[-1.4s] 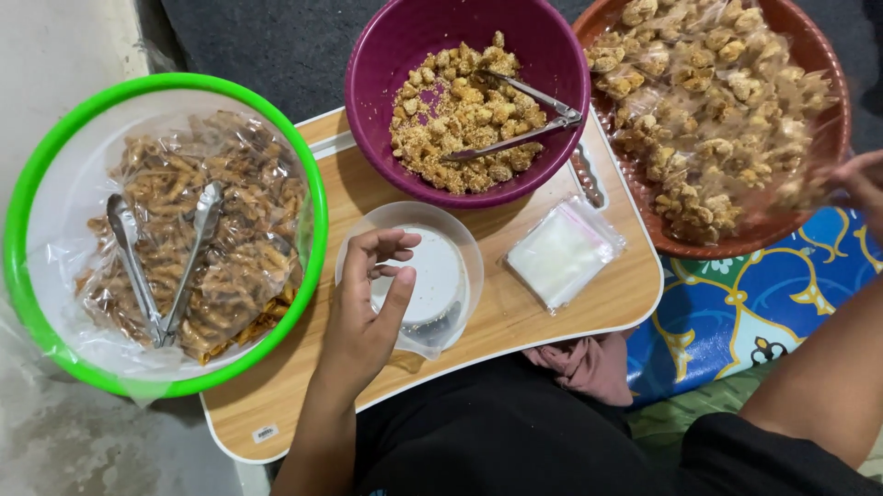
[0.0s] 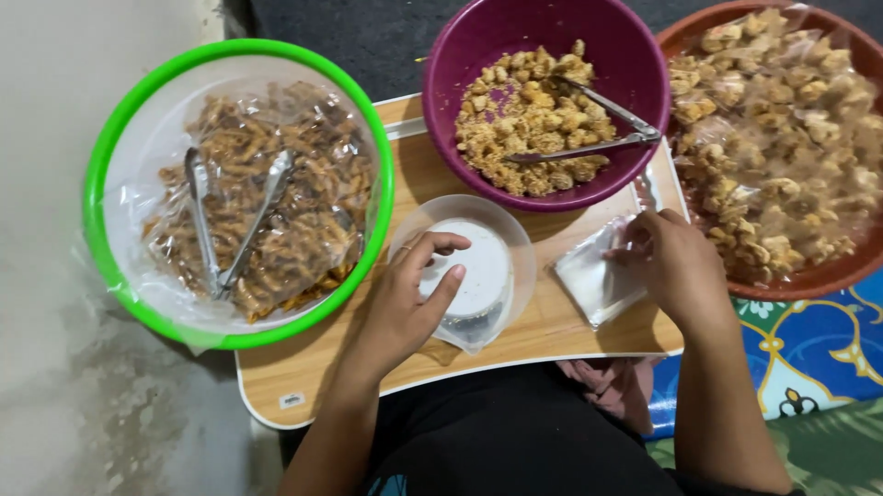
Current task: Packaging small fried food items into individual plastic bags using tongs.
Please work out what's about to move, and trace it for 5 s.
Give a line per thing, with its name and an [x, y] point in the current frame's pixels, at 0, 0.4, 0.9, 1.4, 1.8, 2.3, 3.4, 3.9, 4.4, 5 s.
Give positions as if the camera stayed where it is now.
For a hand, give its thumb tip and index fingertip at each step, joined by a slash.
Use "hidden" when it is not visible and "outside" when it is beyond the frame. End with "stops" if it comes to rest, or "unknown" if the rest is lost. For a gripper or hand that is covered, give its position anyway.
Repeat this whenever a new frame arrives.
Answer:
small clear plastic bag: [604, 270] [600, 268] [602, 269] [606, 267] [601, 267] [605, 266] [468, 264] [403, 265] [418, 254] [417, 264]
left hand: [460, 268]/[467, 251] [456, 267]/[464, 252] [531, 287]/[561, 250] [536, 279]/[557, 266] [539, 282]/[557, 267] [541, 274]/[556, 270] [506, 274]/[502, 248] [463, 257]/[463, 241] [439, 251]/[451, 237] [442, 259]/[456, 231]
right hand: [617, 255]/[631, 243] [634, 249]/[633, 244] [643, 244]/[639, 250] [643, 241]/[635, 244] [627, 267]/[620, 248] [633, 258]/[642, 245] [517, 251]/[540, 238] [484, 259]/[497, 234] [490, 255]/[521, 247] [485, 272]/[483, 251]

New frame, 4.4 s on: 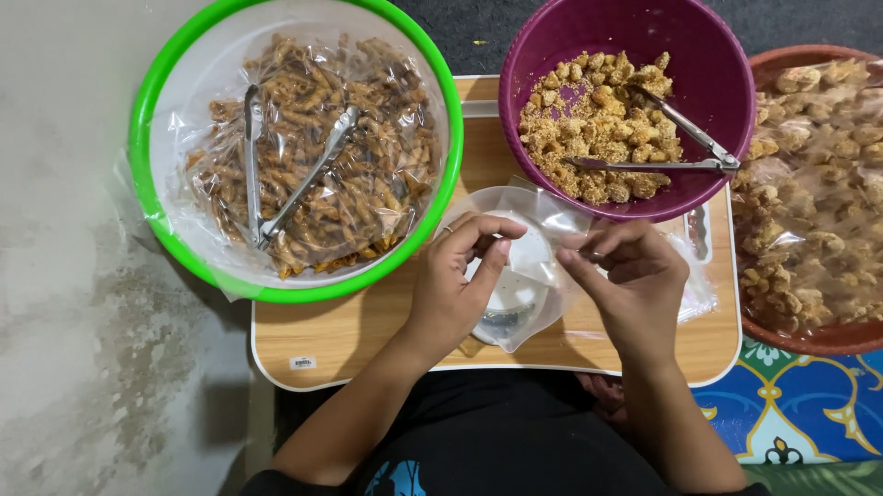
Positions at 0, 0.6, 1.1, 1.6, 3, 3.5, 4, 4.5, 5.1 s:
small clear plastic bag: [539, 238] [527, 251] [526, 258] [531, 266] stops
metal tongs: [669, 145] [669, 145] [669, 145] [669, 145] [733, 90] [730, 91] [722, 79] [664, 90] [643, 95]
left hand: [507, 240]/[521, 228] [508, 249]/[525, 223] [537, 269]/[541, 244] [521, 257]/[516, 253] [514, 251]/[510, 247] stops
right hand: [552, 253]/[587, 250] [542, 270]/[545, 248] [549, 272]/[522, 254] [620, 242]/[598, 241] [720, 113]/[735, 85] [719, 113]/[723, 74] [701, 95]/[701, 57] [650, 111]/[643, 65] [628, 115]/[634, 73]

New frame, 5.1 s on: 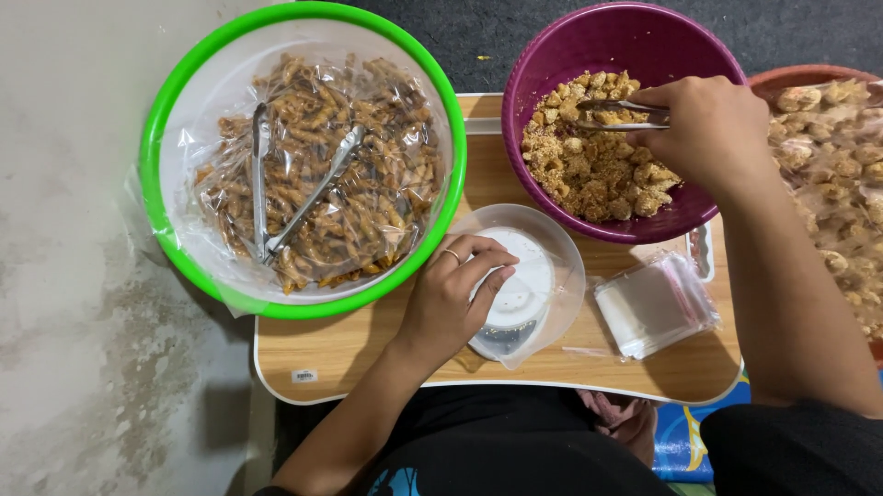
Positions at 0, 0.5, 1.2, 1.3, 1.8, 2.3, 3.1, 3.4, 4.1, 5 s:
metal tongs: [646, 116] [676, 129] [641, 108] [636, 113] [662, 114] [655, 281] [605, 276] [594, 278] stops
left hand: [511, 268]/[513, 260] [506, 266]/[511, 256] [505, 267]/[510, 258] [505, 267]/[509, 257] [500, 264]/[507, 252] [496, 262]/[506, 250] [523, 307]/[512, 275] [506, 284]/[513, 278] [515, 290]/[518, 290] [515, 290]/[519, 290]
right hand: [630, 136]/[636, 95] [658, 148]/[662, 105] [631, 129]/[628, 96] [629, 132]/[625, 94] [653, 126]/[647, 94] [679, 295]/[644, 255] [615, 281]/[586, 255] [599, 284]/[578, 253] [606, 278]/[575, 257] [598, 293]/[580, 257]

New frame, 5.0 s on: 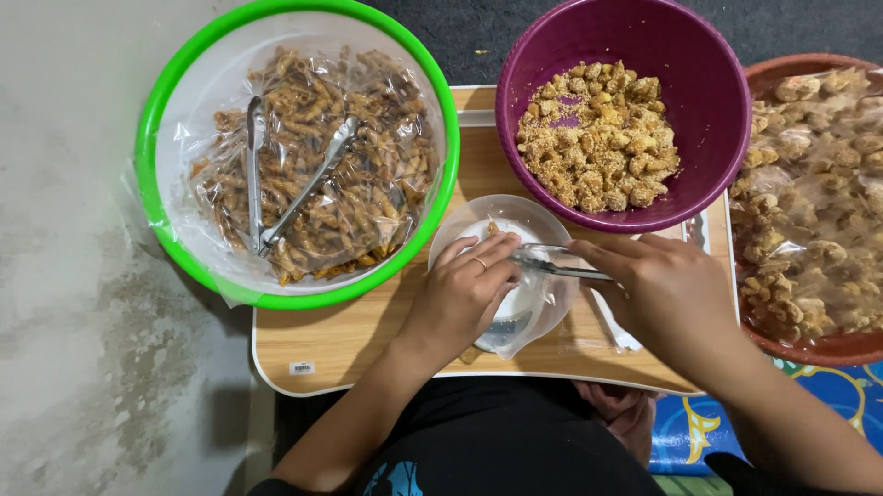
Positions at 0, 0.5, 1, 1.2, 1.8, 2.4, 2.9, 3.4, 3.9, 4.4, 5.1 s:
metal tongs: [584, 266] [710, 64] [661, 49] [700, 55] [617, 279] [607, 278] [580, 264] [605, 276] [642, 168] [632, 157] [644, 141]
left hand: [509, 279]/[513, 279] [505, 280]/[509, 281] [495, 279]/[498, 276] [493, 279]/[496, 277] [494, 276]/[494, 277] [495, 273]/[498, 270] [505, 277]/[506, 277] [507, 277]/[511, 276] [504, 278]/[504, 281] [505, 277]/[504, 281] [491, 269]/[503, 272]
right hand: [591, 282]/[573, 245] [691, 81]/[690, 43] [668, 53]/[662, 29] [699, 61]/[686, 40] [632, 295]/[611, 257] [623, 278]/[602, 258] [588, 272]/[574, 250] [621, 293]/[601, 256] [664, 178]/[640, 150] [658, 154]/[631, 133] [654, 152]/[637, 124]

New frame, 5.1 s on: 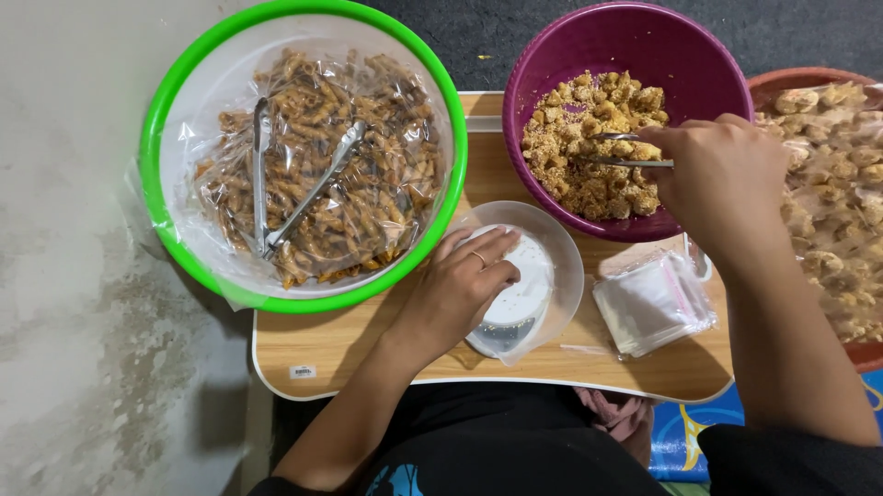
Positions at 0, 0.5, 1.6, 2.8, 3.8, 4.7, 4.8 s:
metal tongs: [648, 152] [687, 130] [601, 259] [594, 260] [591, 263] stops
left hand: [496, 276]/[508, 280] [501, 299]/[503, 256] [504, 282]/[508, 244] [508, 286]/[515, 245] [502, 282]/[510, 256] [496, 275]/[508, 279] [496, 274]/[508, 280]
right hand: [659, 163]/[642, 135] [678, 153]/[691, 113] [621, 271]/[594, 242] [599, 279]/[580, 239] [599, 283]/[582, 251] [590, 282]/[571, 253] [588, 281]/[567, 251]

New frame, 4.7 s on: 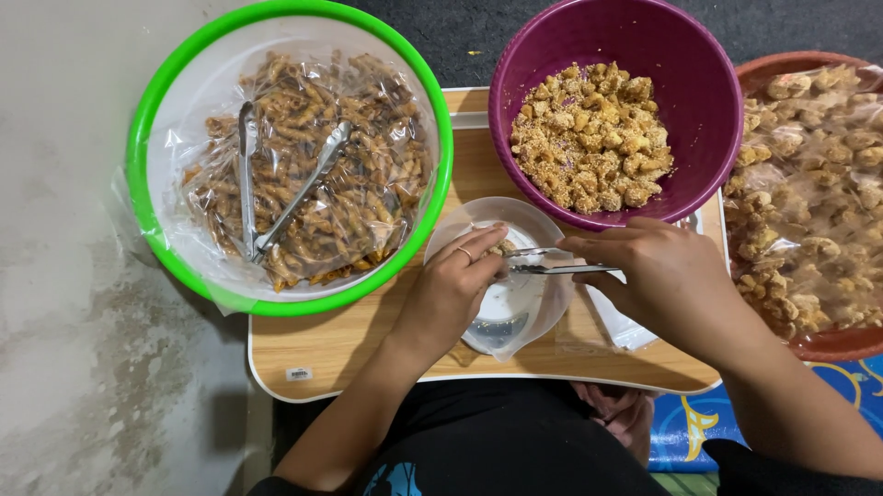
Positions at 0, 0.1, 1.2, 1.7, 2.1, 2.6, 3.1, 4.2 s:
metal tongs: [575, 260] [575, 260] [573, 267] [567, 261] [570, 258] [569, 262] [565, 264] [566, 277]
left hand: [486, 271]/[497, 275] [485, 271]/[498, 276] [481, 279]/[479, 272] [491, 278]/[491, 264] [493, 270]/[497, 259] [490, 262]/[499, 247] [488, 259]/[499, 251] [459, 266]/[497, 221]
right hand: [578, 275]/[559, 246] [577, 275]/[555, 245] [582, 284]/[562, 249] [572, 272]/[548, 244] [577, 265]/[551, 242] [575, 265]/[553, 245] [564, 262]/[542, 249] [571, 294]/[555, 258]

